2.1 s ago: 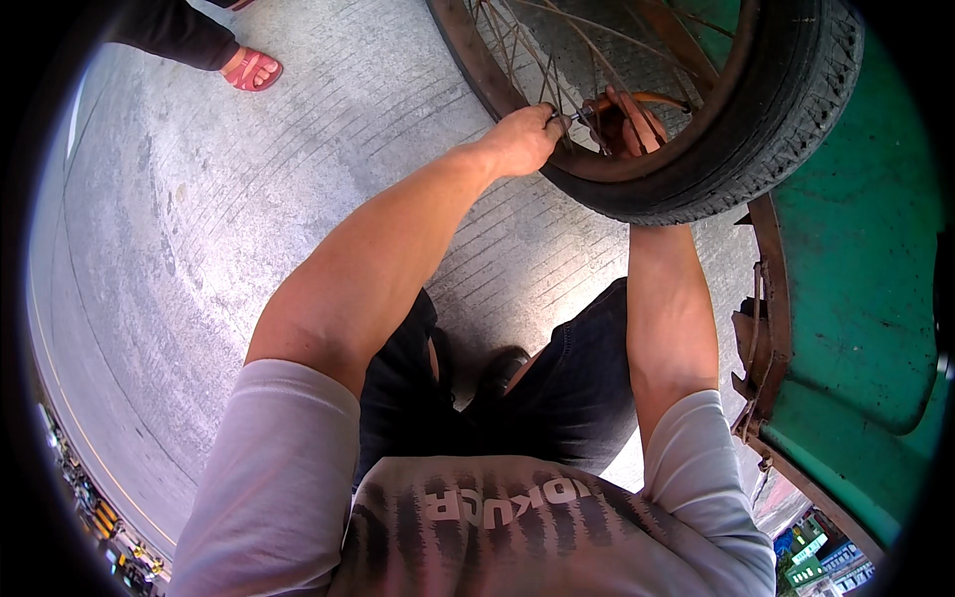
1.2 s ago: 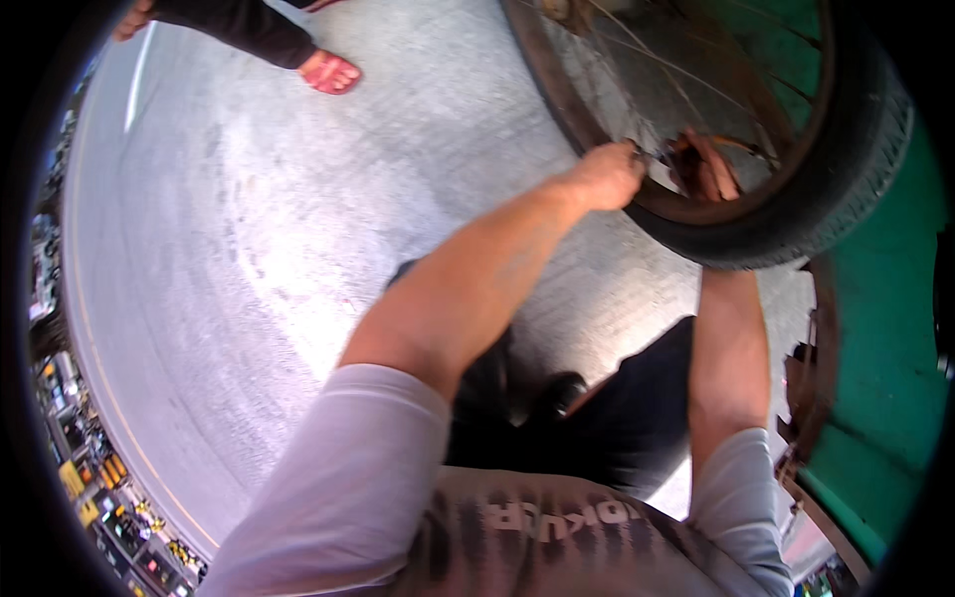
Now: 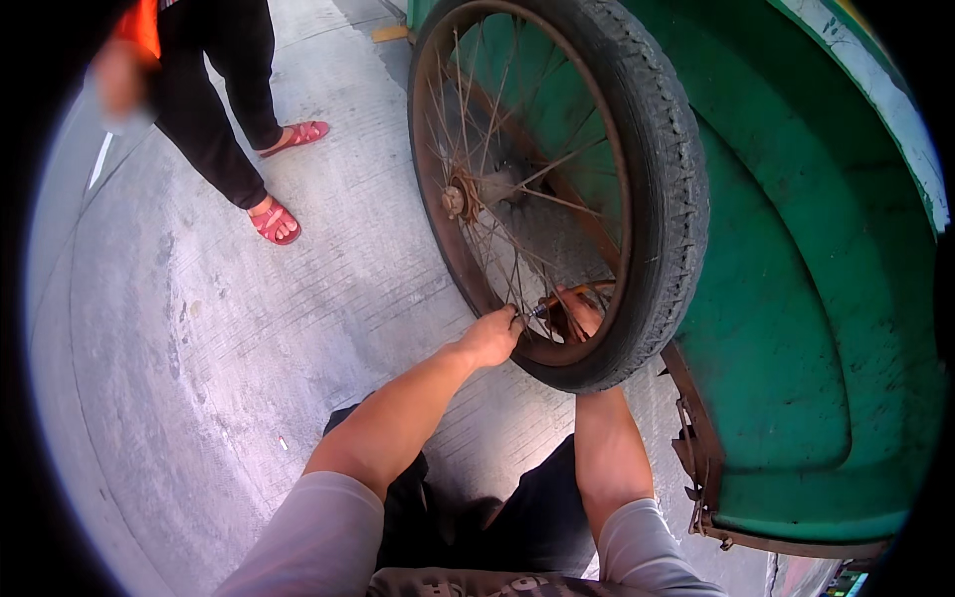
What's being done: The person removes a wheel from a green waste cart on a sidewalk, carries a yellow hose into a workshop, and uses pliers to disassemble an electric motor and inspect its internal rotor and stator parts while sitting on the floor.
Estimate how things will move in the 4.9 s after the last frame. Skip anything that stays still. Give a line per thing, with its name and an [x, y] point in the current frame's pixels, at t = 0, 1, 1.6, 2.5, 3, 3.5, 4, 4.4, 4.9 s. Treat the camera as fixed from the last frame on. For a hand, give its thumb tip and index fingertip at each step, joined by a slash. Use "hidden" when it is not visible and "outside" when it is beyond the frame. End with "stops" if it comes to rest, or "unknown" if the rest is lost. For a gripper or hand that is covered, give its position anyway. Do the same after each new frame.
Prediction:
yellow air hose with metal nozzle: [591, 285] [587, 289] [573, 302] [590, 320] [593, 320] [595, 319] [598, 318] stops
left hand: [523, 318]/[512, 321] [526, 318]/[516, 319] [478, 314]/[480, 323] [341, 433]/[597, 557] [511, 408]/[568, 454] [508, 352]/[510, 332] [521, 355]/[518, 323] [505, 369]/[511, 327] [489, 345]/[490, 354]
right hand: [559, 289]/[565, 291] [565, 285]/[565, 295] [583, 288]/[577, 283] [603, 299]/[596, 292] [610, 298]/[601, 291] [614, 296]/[604, 287] [622, 310]/[608, 300] stops

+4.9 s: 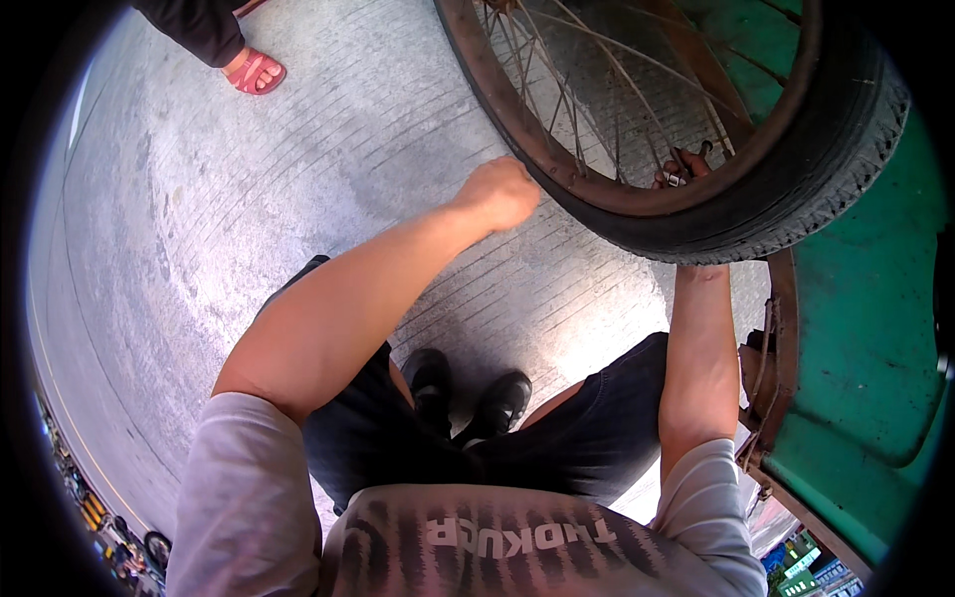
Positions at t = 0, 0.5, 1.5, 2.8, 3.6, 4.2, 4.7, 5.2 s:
yellow air hose with metal nozzle: [673, 173] [678, 175] [677, 173] [667, 178] [674, 184] hidden hidden [645, 388]
left hand: [526, 182]/[527, 195] [542, 144]/[550, 148] [584, 151]/[563, 157] [584, 161]/[575, 164] [585, 165]/[570, 161] [476, 53]/[471, 43] unknown
right hand: [701, 170]/[685, 152] [710, 176]/[701, 153] [699, 176]/[687, 157] [679, 161]/[676, 166] [684, 169]/[677, 168] [680, 157]/[671, 151] [666, 180]/[660, 173] [606, 420]/[595, 422]

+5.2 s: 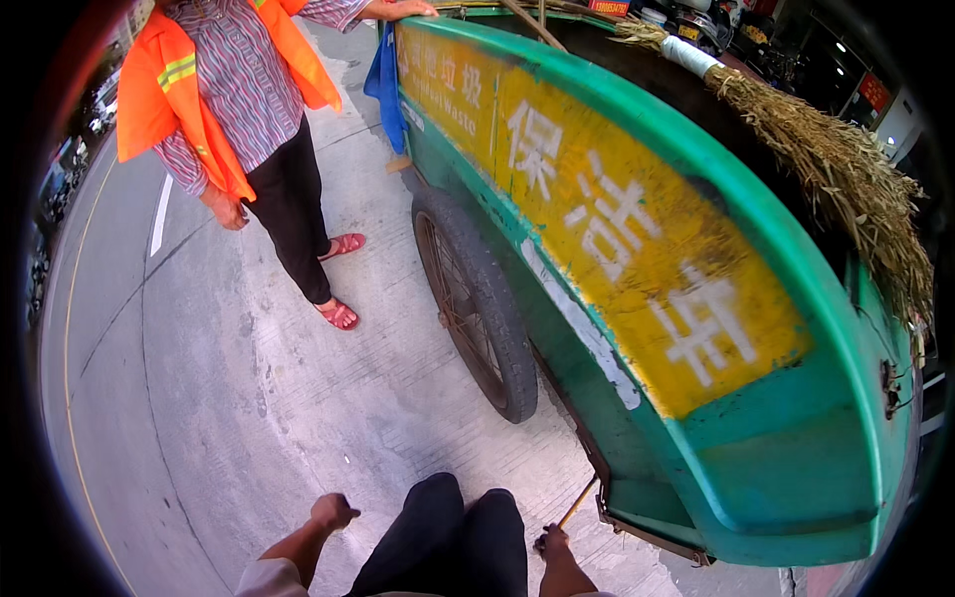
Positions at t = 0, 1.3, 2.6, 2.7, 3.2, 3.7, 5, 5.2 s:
yellow air hose with metal nozzle: [576, 503] hidden hidden hidden hidden hidden [931, 282] [921, 262]

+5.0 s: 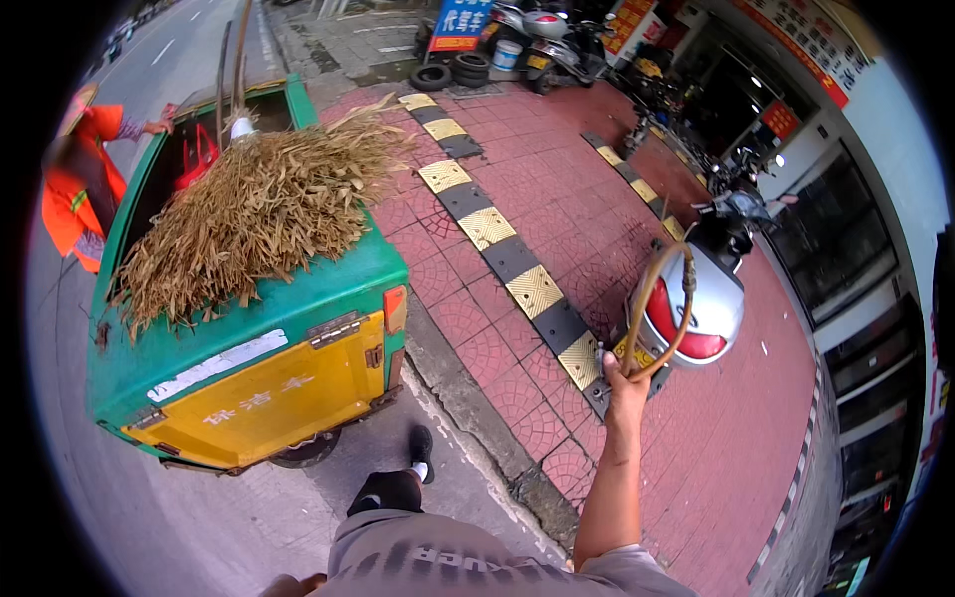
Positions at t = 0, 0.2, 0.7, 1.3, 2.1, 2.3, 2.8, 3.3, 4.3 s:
yellow air hose with metal nozzle: [651, 291] [654, 262] [651, 210] [674, 169] [595, 137] [599, 144] [606, 159] [605, 157] [642, 150]
left hand: [324, 563]/[327, 570] [319, 520]/[324, 528] [372, 451]/[377, 463] [452, 322]/[454, 321] [505, 230]/[507, 239] [542, 249]/[548, 248] [539, 232]/[542, 236] [503, 222]/[482, 238] [552, 124]/[549, 127]
right hand: [592, 357]/[605, 376] [631, 312]/[636, 325] [623, 215]/[619, 223] [655, 172]/[654, 178] [614, 155]/[616, 157] [625, 157]/[630, 160] [633, 163]/[636, 160] [632, 162]/[635, 161] [627, 150]/[631, 156]

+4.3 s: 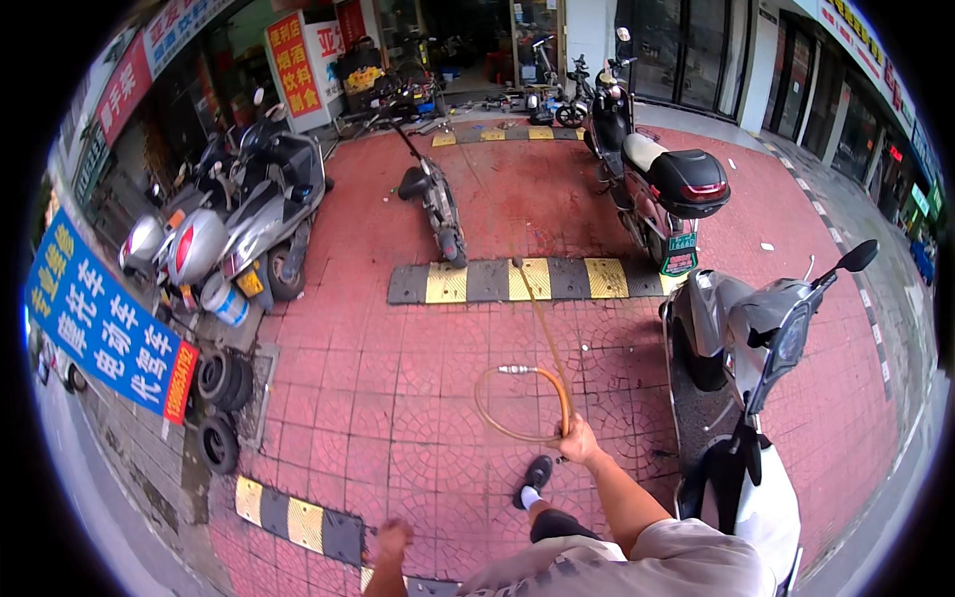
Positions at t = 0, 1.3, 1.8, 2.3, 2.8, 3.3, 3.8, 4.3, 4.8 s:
yellow air hose with metal nozzle: [558, 388] [579, 99] [601, 39] [568, 30] [545, 38] [518, 28] [512, 33] [499, 24] [490, 26]
left hand: [402, 520]/[404, 520] [420, 236]/[421, 243] [477, 204]/[479, 209] [464, 121]/[465, 127] [472, 124]/[475, 129] [474, 110]/[476, 114] [444, 84]/[444, 86] [472, 43]/[468, 41] [477, 46]/[478, 45]
right hand: [547, 448]/[561, 444] [555, 92]/[564, 99] [562, 37]/[567, 45] [543, 33]/[544, 38] [529, 40]/[528, 41] [505, 32]/[505, 34] [495, 31]/[497, 34] [481, 23]/[482, 26] [478, 24]/[478, 28]

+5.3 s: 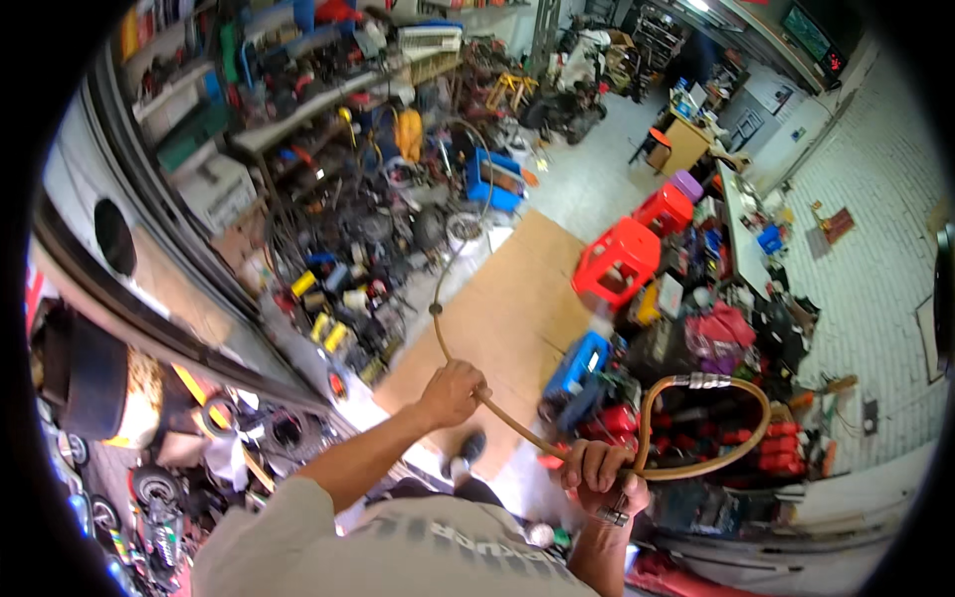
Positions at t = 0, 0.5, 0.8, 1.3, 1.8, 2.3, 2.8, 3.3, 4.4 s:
yellow air hose with metal nozzle: [686, 472] [567, 271] [443, 144] [421, 150] [405, 193] [405, 193] [405, 193] [405, 193] hidden
left hand: [483, 392]/[478, 389] [434, 278]/[432, 276] [398, 234]/[392, 240] [369, 145]/[367, 142] [335, 109]/[332, 98] [343, 111]/[344, 94] [346, 104]/[346, 96] [345, 108]/[341, 94] [576, 432]/[580, 435]
right hand: [637, 480]/[603, 488] [524, 225]/[504, 231] [519, 173]/[512, 177] [488, 221]/[490, 229] [394, 150]/[389, 158] [375, 139]/[375, 141] [385, 146]/[388, 144] [401, 148]/[398, 156] [367, 252]/[375, 251]

